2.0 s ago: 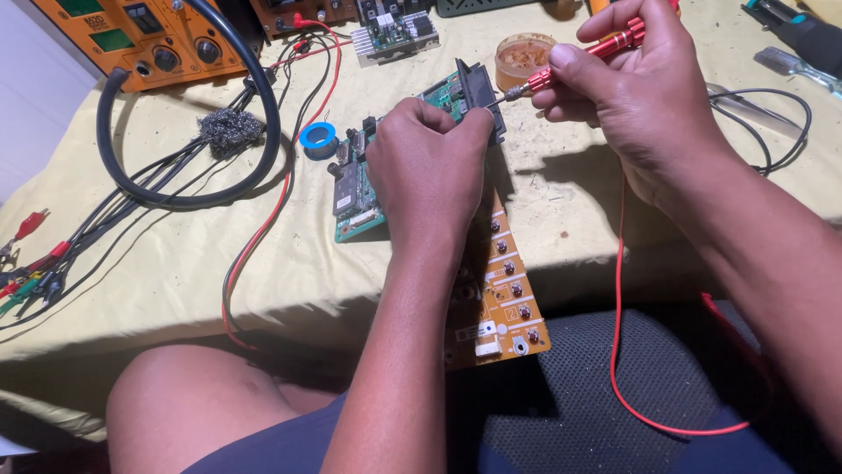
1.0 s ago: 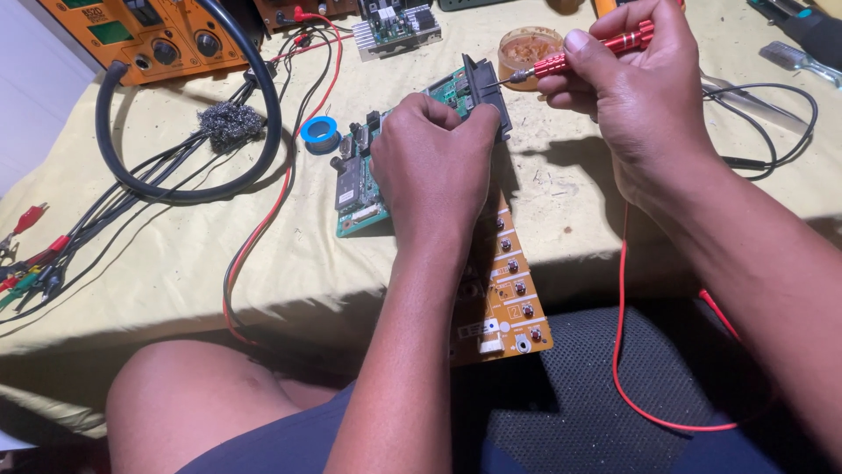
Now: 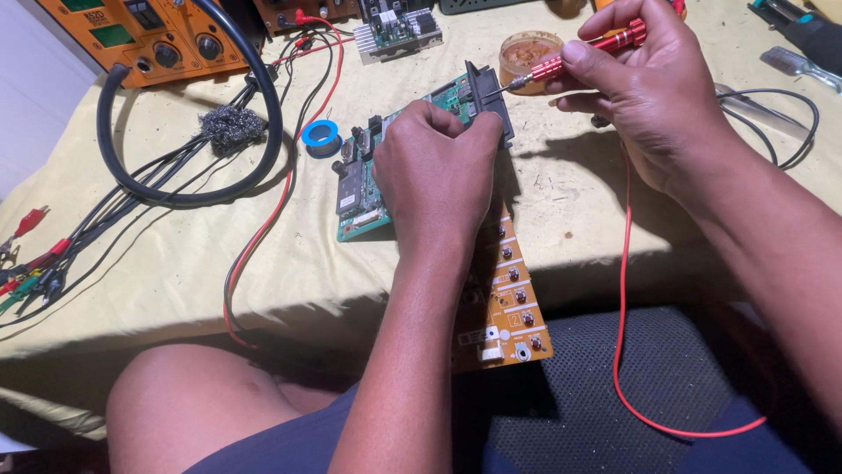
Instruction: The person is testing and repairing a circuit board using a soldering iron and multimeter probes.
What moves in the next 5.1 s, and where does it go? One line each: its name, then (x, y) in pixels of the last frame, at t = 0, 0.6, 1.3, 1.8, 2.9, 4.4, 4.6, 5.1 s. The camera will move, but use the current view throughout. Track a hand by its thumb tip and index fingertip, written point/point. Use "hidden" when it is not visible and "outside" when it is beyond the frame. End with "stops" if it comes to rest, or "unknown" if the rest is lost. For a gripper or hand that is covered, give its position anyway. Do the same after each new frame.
green circuit board: (400, 150) (399, 153) (400, 154) (400, 156) (423, 158) (406, 179) stops
orange circuit board with jacks: (504, 295) (503, 298) (504, 296) (505, 298) (499, 286) (482, 297) stops
red precision screwdriver: (576, 58) (577, 63) (573, 66) (574, 68) (664, 103) (601, 134) stops
left hand: (479, 127)/(461, 152) (481, 129)/(460, 153) (483, 131)/(462, 154) (482, 132)/(462, 156) (475, 144)/(466, 135) (456, 235)/(436, 206) (455, 234)/(435, 203) (455, 234)/(442, 207)
right hand: (561, 46)/(589, 30) (560, 47)/(594, 40) (565, 68)/(588, 51) (563, 62)/(591, 49) (668, 103)/(671, 87) (632, 156)/(591, 158) (614, 149)/(591, 156) (609, 148)/(593, 154)

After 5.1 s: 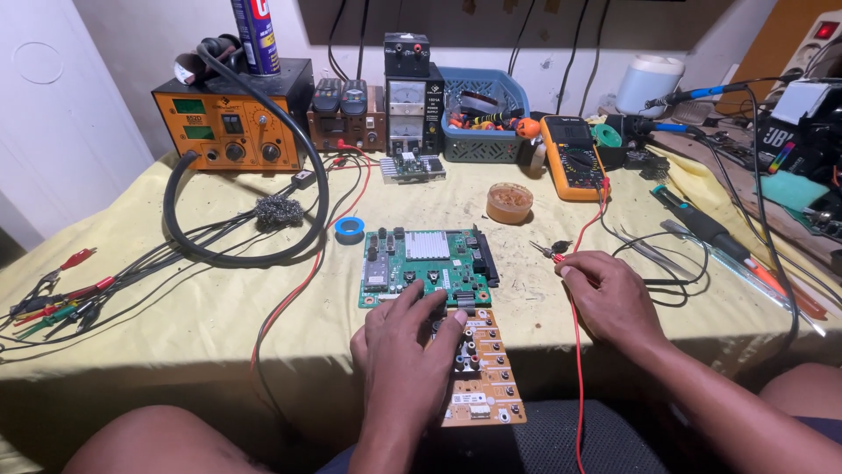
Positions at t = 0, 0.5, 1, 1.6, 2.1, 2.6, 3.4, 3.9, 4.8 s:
green circuit board: (425, 267) (425, 267) (425, 267) (425, 267) (425, 267) (425, 267) (429, 265) (433, 255) (436, 253)
orange circuit board with jacks: (478, 365) (478, 365) (478, 365) (478, 365) (478, 365) (475, 364) (485, 350) (508, 332) (519, 330)
left hand: (461, 311)/(447, 293) (460, 313)/(448, 296) (460, 314)/(448, 298) (460, 314)/(449, 301) (430, 300)/(431, 323) (455, 328)/(412, 363) (468, 325)/(456, 343) (499, 316)/(479, 324) (500, 314)/(466, 289)

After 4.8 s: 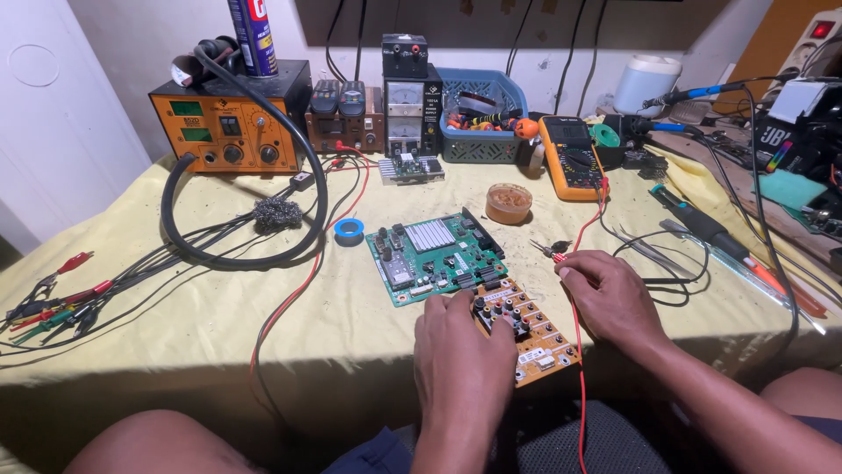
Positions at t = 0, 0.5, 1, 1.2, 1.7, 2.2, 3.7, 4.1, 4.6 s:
green circuit board: (435, 254) (436, 255) (435, 255) (435, 253) (437, 253) (437, 252) (448, 224) stops
orange circuit board with jacks: (520, 330) (518, 333) (517, 333) (516, 330) (518, 329) (517, 328) (523, 288) stops
left hand: (501, 315)/(466, 290) (417, 284)/(404, 253) (417, 269)/(378, 265) (413, 262)/(374, 254) (402, 259)/(376, 249) (403, 256)/(382, 249) (414, 231)/(389, 230) (418, 240)/(390, 235) (452, 269)/(406, 245)

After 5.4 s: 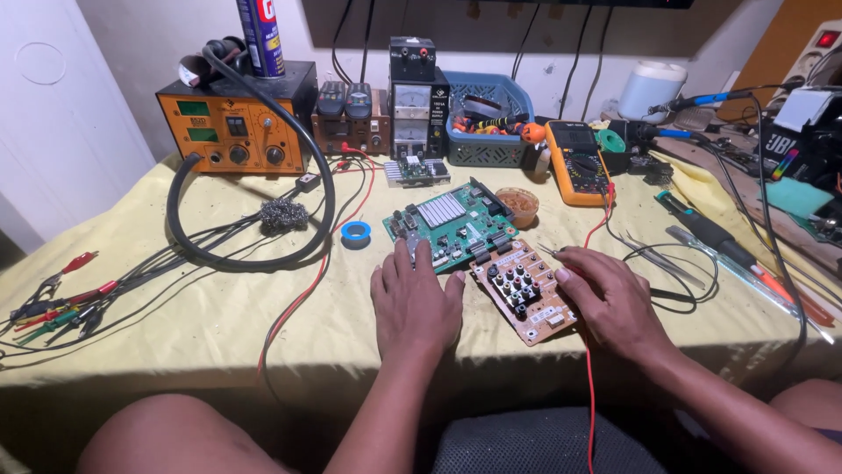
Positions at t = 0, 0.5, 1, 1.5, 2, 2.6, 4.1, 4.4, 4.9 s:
right hand: (561, 270)/(555, 257) (550, 298)/(545, 268) (550, 285)/(541, 268) (508, 240)/(510, 229) (496, 233)/(506, 224) (496, 231)/(500, 221) (593, 269)/(566, 261) stops

